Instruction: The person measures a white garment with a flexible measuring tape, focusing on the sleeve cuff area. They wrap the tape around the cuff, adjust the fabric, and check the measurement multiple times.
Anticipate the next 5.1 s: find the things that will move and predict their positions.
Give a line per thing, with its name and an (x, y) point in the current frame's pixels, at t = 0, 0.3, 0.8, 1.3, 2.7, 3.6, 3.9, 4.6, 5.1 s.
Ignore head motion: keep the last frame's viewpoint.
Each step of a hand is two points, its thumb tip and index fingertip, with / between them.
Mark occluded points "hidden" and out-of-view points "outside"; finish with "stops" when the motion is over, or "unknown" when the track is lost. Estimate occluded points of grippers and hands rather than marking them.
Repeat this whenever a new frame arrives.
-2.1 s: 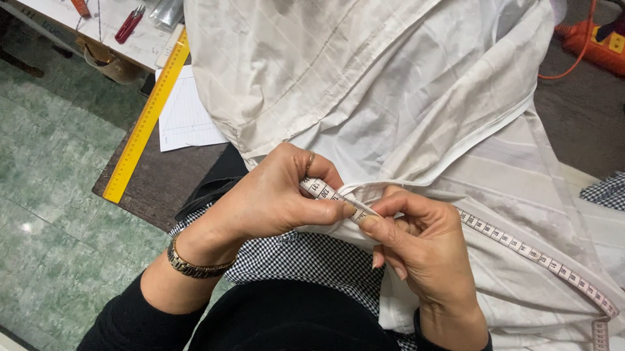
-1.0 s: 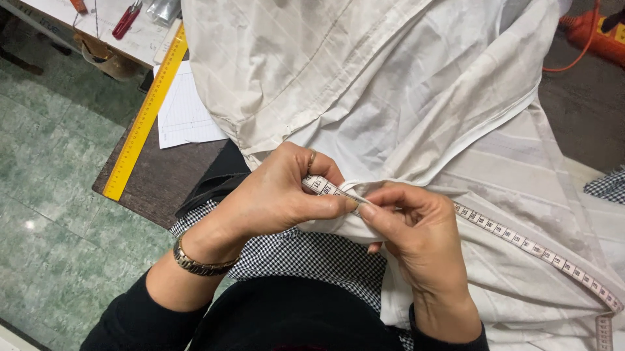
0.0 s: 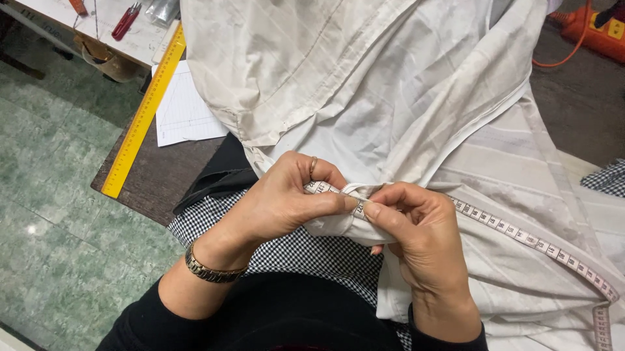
right hand: (367, 206)/(368, 209) (367, 205)/(367, 211) (367, 206)/(368, 211) (366, 207)/(369, 215) (367, 211)/(368, 216) (369, 212)/(369, 214) (394, 193)/(370, 214) (387, 201)/(371, 213) (371, 218)/(371, 218)

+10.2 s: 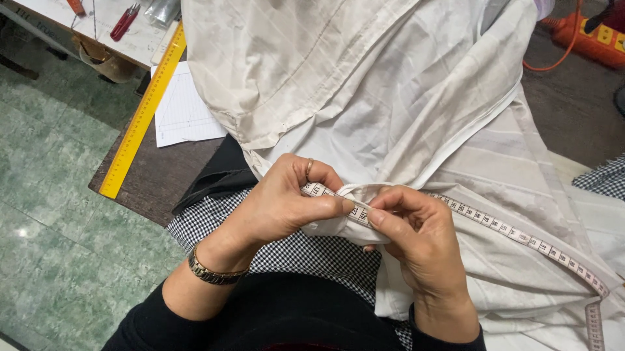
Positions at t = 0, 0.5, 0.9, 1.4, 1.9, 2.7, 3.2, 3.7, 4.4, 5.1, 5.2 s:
right hand: (369, 213)/(370, 216) (371, 215)/(371, 215) (370, 215)/(372, 217) (401, 196)/(369, 216) (399, 197)/(369, 218) (366, 212)/(366, 209) stops

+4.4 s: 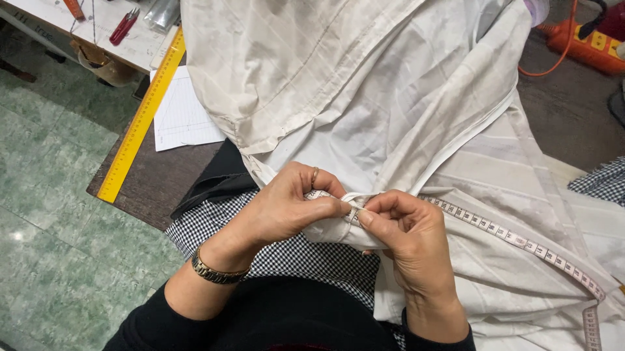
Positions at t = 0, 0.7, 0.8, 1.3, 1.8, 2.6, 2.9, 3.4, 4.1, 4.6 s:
left hand: (348, 207)/(348, 215) (349, 206)/(347, 216) (349, 207)/(347, 217) (347, 207)/(348, 215) (348, 208)/(346, 217) (347, 227)/(348, 217) (338, 217)/(349, 204) (341, 222)/(316, 221) (356, 207)/(346, 210) (356, 220)/(347, 219)
right hand: (359, 216)/(364, 217) (359, 216)/(364, 215) (359, 215)/(364, 216) (360, 216)/(365, 216) (358, 216)/(365, 217) (361, 215)/(368, 217) (365, 214)/(371, 215) (377, 202)/(380, 205) stops

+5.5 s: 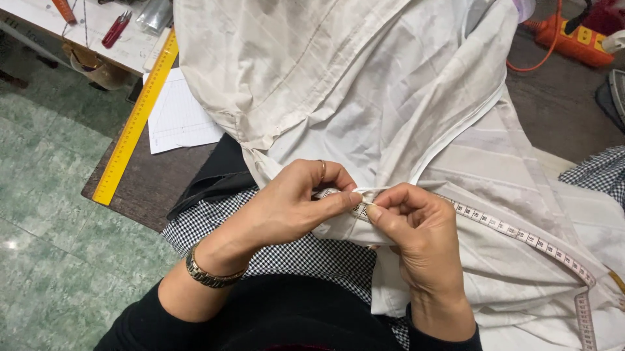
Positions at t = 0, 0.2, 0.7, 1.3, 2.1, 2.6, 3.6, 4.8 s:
left hand: (362, 196)/(352, 207) (364, 204)/(350, 210) (361, 202)/(345, 214) (361, 211)/(356, 214) (360, 210)/(356, 214) (357, 209)/(355, 214) (354, 210)/(351, 212) (350, 205)/(349, 208)
right hand: (369, 209)/(375, 213) (367, 211)/(372, 213) (368, 213)/(374, 215) (371, 215)/(375, 216) (370, 214)/(375, 218) (370, 214)/(376, 216) (366, 214)/(371, 216) (373, 211)/(384, 199)

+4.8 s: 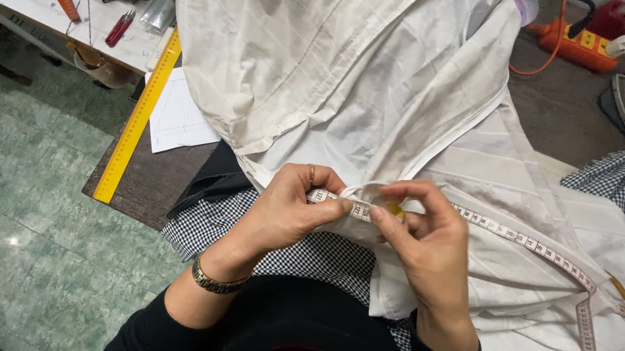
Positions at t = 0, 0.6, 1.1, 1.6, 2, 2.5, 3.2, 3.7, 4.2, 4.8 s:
white measuring tape: (479, 219) (480, 220) (481, 221) (482, 220) (483, 221) (484, 219) (488, 221) (493, 221) (497, 227) (495, 227)
white garment: (367, 126) (367, 126) (368, 127) (370, 126) (370, 128) (372, 128) (377, 129) (380, 131) (384, 135) (385, 136)
left hand: (349, 206)/(347, 209) (354, 212)/(353, 214) (354, 214)/(352, 214) (361, 213)/(355, 216) (355, 211)/(355, 219) (364, 214)/(358, 214) (368, 214)/(361, 212) (384, 213)/(368, 209) (401, 214)/(374, 211) (379, 203)/(417, 170)
right hand: (371, 212)/(383, 200) (374, 222)/(376, 220) (375, 227)/(381, 228) (371, 224)/(373, 216) (369, 226)/(369, 218) (372, 227)/(369, 222) (375, 227)/(372, 220) (387, 226)/(387, 223) (391, 236)/(391, 238) (399, 231)/(400, 231)

